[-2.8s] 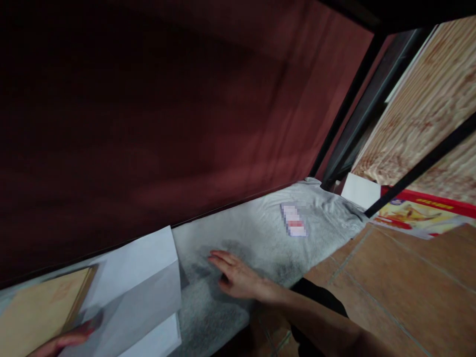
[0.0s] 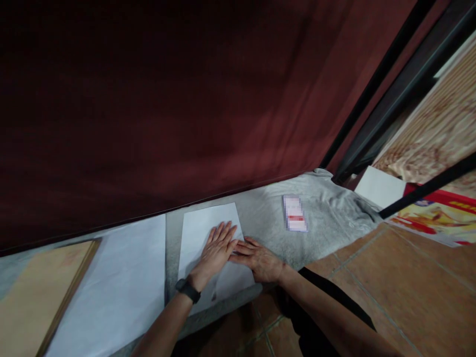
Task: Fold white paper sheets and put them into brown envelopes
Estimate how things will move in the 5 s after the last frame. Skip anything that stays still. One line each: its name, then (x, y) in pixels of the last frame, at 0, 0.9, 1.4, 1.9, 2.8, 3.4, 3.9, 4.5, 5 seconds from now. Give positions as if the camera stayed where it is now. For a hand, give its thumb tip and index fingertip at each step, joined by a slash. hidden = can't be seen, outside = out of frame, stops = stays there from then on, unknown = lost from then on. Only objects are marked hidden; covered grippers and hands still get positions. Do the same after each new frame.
white paper sheet: (214, 250) (218, 250) (219, 253) (221, 256) (213, 249) (211, 240) stops
left hand: (234, 242)/(237, 228) (221, 262)/(222, 242) (189, 271)/(206, 253) (184, 296)/(205, 272) (186, 285)/(196, 278) (184, 258)/(179, 274) (184, 254)/(181, 264) (183, 251)/(182, 251) (184, 252)/(182, 245)
right hand: (245, 276)/(227, 260) (264, 264)/(235, 265) (264, 261)/(239, 266) (263, 264)/(246, 262) (249, 259)/(242, 258) (240, 239)/(238, 236) (239, 233)/(238, 225) (238, 230)/(237, 225) (228, 237)/(224, 226)

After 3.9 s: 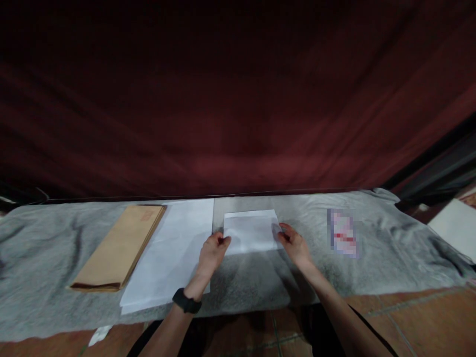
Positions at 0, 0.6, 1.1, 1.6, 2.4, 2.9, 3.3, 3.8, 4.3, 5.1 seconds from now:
left hand: (228, 238)/(225, 246) (227, 236)/(225, 235) (228, 236)/(226, 230) (245, 234)/(245, 222) (249, 239)/(243, 223) (248, 239)/(242, 224) (245, 236)/(246, 221) (248, 233)/(245, 219) (243, 234)/(235, 220) (249, 238)/(246, 223)
right hand: (280, 234)/(278, 226) (278, 231)/(276, 226) (269, 235)/(266, 223) (256, 242)/(254, 228) (276, 237)/(278, 224) (255, 235)/(253, 221) (249, 230)/(249, 219) (256, 230)/(257, 217) (277, 233)/(278, 220) (262, 244)/(260, 228)

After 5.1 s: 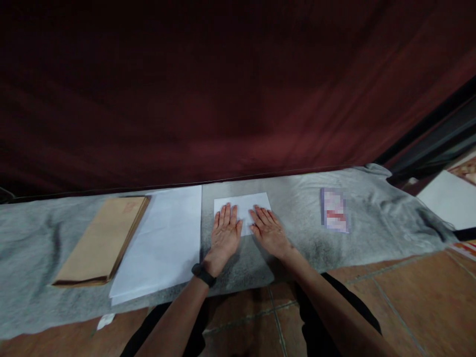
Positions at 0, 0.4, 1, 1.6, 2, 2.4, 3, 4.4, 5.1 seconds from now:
white paper sheet: (244, 214) (244, 215) (243, 218) (249, 217) (249, 225) (251, 230) (251, 229) (250, 219) (249, 216)
left hand: (239, 223)/(235, 208) (227, 220)/(220, 207) unknown
right hand: (252, 227)/(251, 212) (268, 222)/(268, 207) (272, 219)/(270, 209) (266, 236)/(249, 224) (273, 242)/(252, 235) (276, 247)/(255, 242) (277, 247)/(260, 241) (268, 225)/(265, 225) (265, 219)/(268, 206)

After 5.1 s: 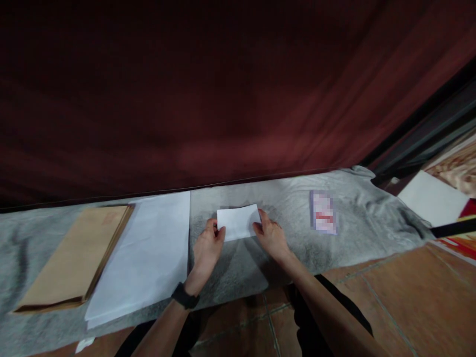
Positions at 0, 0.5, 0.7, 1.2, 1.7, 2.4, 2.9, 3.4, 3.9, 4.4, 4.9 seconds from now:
white paper sheet: (239, 222) (239, 223) (240, 224) (239, 225) (239, 226) (239, 225) (240, 224) (241, 219) (246, 236) (242, 232) (243, 233)
left hand: (222, 229)/(219, 225) (221, 230)/(220, 221) (231, 231)/(233, 219) (253, 247)/(251, 227) (252, 247)/(249, 227) (236, 241)/(233, 222) (233, 236)/(223, 219) (229, 227)/(215, 209) (225, 233)/(227, 223) (222, 234)/(217, 214) (230, 235)/(227, 214)
right hand: (257, 225)/(259, 211) (256, 224)/(257, 211) (256, 225)/(256, 214) (257, 226)/(257, 217) (246, 232)/(242, 220) (250, 235)/(250, 218) (258, 229)/(257, 212) (266, 223)/(258, 215) (238, 266)/(226, 256) (242, 248)/(240, 230) (255, 240)/(255, 222)

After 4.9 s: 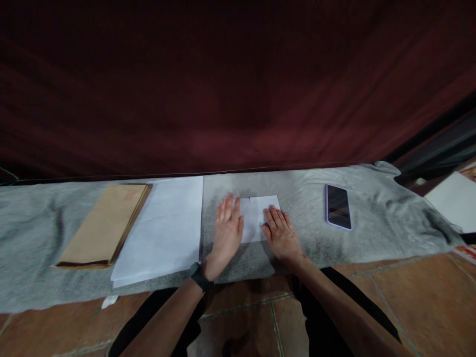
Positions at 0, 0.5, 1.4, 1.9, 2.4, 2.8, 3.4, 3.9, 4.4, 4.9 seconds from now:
left hand: (240, 219)/(239, 200) (249, 230)/(250, 210) (251, 239)/(251, 218) (255, 245)/(253, 224) (253, 245)/(252, 225) (252, 234)/(254, 215) (248, 231)/(244, 213) (247, 231)/(244, 214) (241, 229)/(234, 212) (228, 223)/(224, 208)
right hand: (264, 227)/(266, 211) (255, 229)/(255, 211) (267, 227)/(267, 210) (265, 232)/(265, 214) (281, 226)/(283, 209) (255, 230)/(253, 214) (272, 223)/(273, 207) (267, 227)/(265, 210) (270, 229)/(270, 212) (273, 228)/(272, 211)

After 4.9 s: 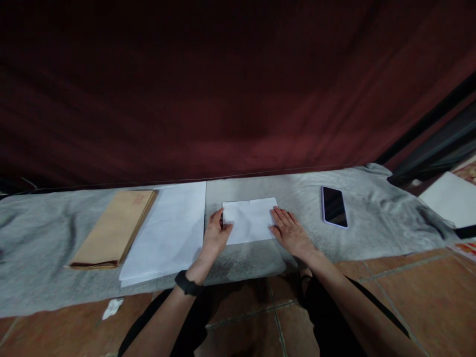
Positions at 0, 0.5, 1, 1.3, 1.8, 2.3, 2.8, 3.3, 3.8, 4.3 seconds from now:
white paper sheet: (251, 220) (251, 220) (257, 218) (261, 211) (261, 220) (252, 225) (249, 223) (259, 210) (264, 205) (271, 207)
left hand: (230, 224)/(226, 210) (234, 230)/(237, 219) (233, 219)/(233, 214) (230, 220)/(225, 205) (246, 227)/(244, 214) (237, 232)/(237, 219) (230, 229)/(230, 219) (220, 211)/(225, 209) (230, 218)/(226, 206) (242, 227)/(239, 204)
right hand: (272, 229)/(271, 212) (261, 239)/(258, 218) (265, 235)/(250, 224) (284, 215)/(275, 208) (274, 215)/(271, 214) (275, 220)/(273, 204) (274, 247)/(253, 234) (273, 221)/(269, 224) (277, 216)/(276, 224) (287, 208)/(281, 207)

